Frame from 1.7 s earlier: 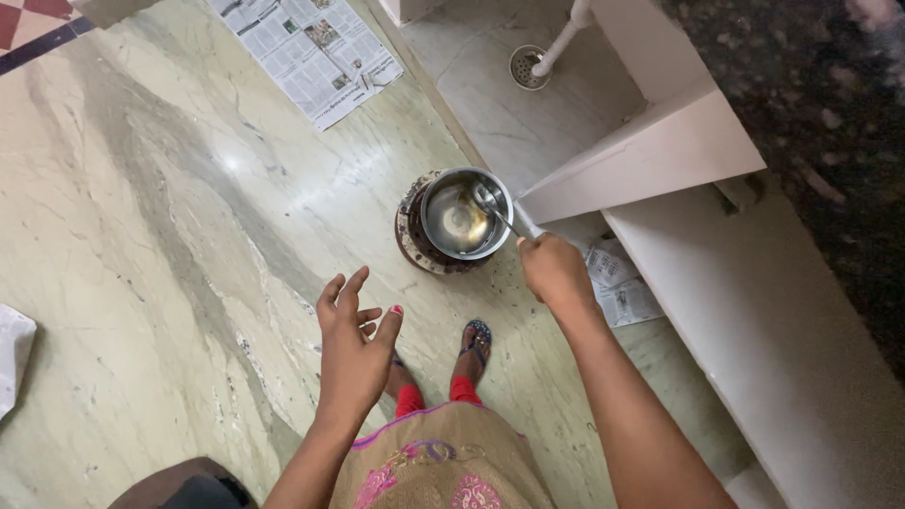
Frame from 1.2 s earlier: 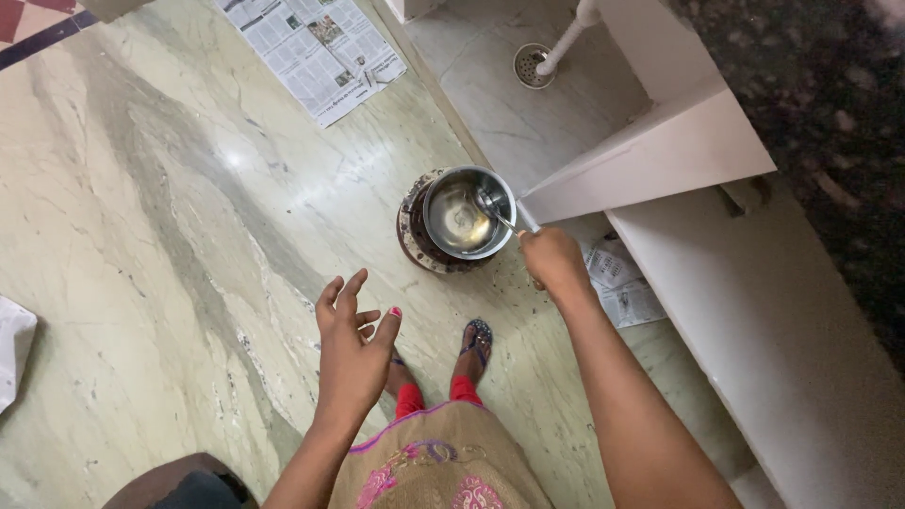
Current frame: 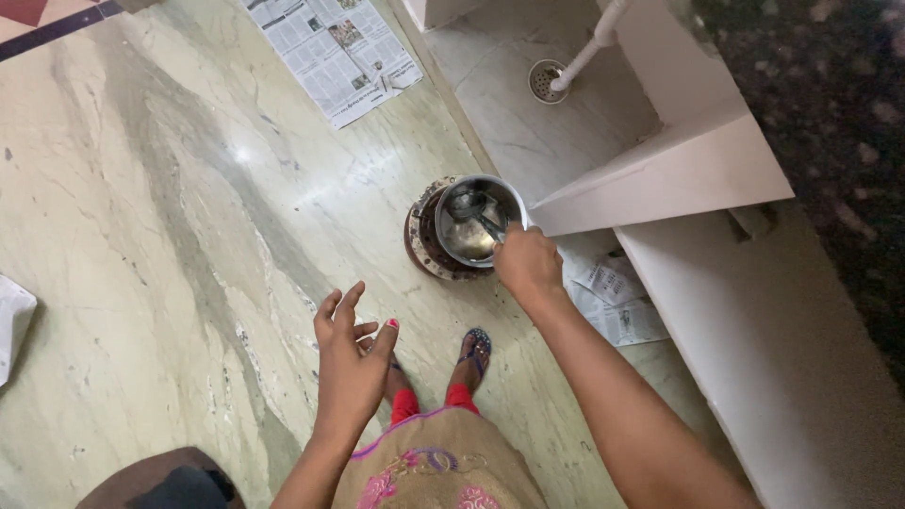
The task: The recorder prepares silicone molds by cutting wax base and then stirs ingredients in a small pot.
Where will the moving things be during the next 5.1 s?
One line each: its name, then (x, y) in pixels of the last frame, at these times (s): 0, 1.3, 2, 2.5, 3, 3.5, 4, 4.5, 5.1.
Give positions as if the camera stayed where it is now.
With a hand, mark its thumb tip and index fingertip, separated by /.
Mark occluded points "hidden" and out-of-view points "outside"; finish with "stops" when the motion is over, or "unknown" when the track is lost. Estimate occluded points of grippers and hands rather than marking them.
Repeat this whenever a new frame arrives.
left hand: (391, 325)/(360, 285) (385, 327)/(350, 292) (381, 331)/(348, 297) stops
right hand: (497, 246)/(514, 236) (520, 211)/(526, 208) (510, 216)/(516, 216) (507, 226)/(512, 225) (511, 231)/(514, 232) (501, 222)/(501, 218) (503, 222)/(503, 219) (501, 212)/(498, 207) (511, 219)/(510, 216)

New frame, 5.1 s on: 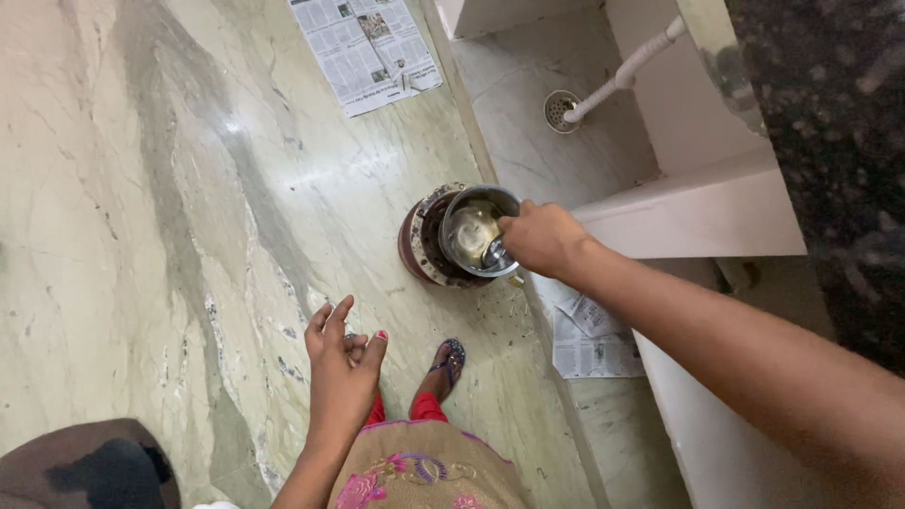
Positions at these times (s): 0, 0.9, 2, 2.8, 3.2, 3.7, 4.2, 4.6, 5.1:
steel ladle spoon: (498, 247) (488, 261) (492, 266) (506, 280) (505, 282) (492, 280) (506, 270) (483, 274) (501, 269)
left hand: (380, 336)/(349, 299) (392, 336)/(365, 297) (426, 320)/(399, 277) (423, 323)/(398, 280) (423, 325)/(397, 282) (420, 324)/(395, 282) (421, 325)/(396, 283) (422, 323)/(396, 281) (412, 330)/(385, 289)
right hand: (520, 245)/(519, 242) (521, 268)/(512, 260) (517, 276)/(514, 266) (539, 289)/(523, 282) (530, 291)/(524, 288) (516, 292)/(508, 289) (529, 267)/(528, 268) (502, 278)/(499, 275) (518, 263)/(518, 261)

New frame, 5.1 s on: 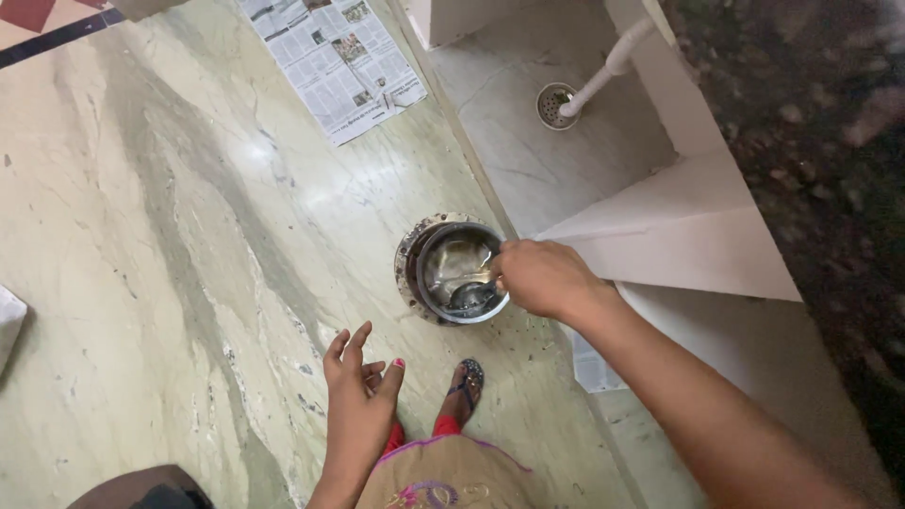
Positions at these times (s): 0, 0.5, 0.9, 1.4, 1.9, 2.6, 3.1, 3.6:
steel ladle spoon: (482, 290) (487, 284) (484, 284) (498, 281) (495, 280) (492, 278) (478, 276) (494, 280)
left hand: (397, 363)/(367, 323) (392, 366)/(360, 329) (390, 365)/(358, 328) (389, 365)/(359, 328) (389, 367)/(356, 330) (385, 370)/(352, 333) (385, 370)/(352, 333) (387, 365)/(358, 326)
right hand: (499, 283)/(501, 279) (505, 270)/(506, 265) (503, 276)/(502, 268) (521, 259)/(514, 258) (521, 261)/(515, 261) (518, 257)/(517, 252) (496, 265)/(496, 257) (525, 274)/(526, 269)

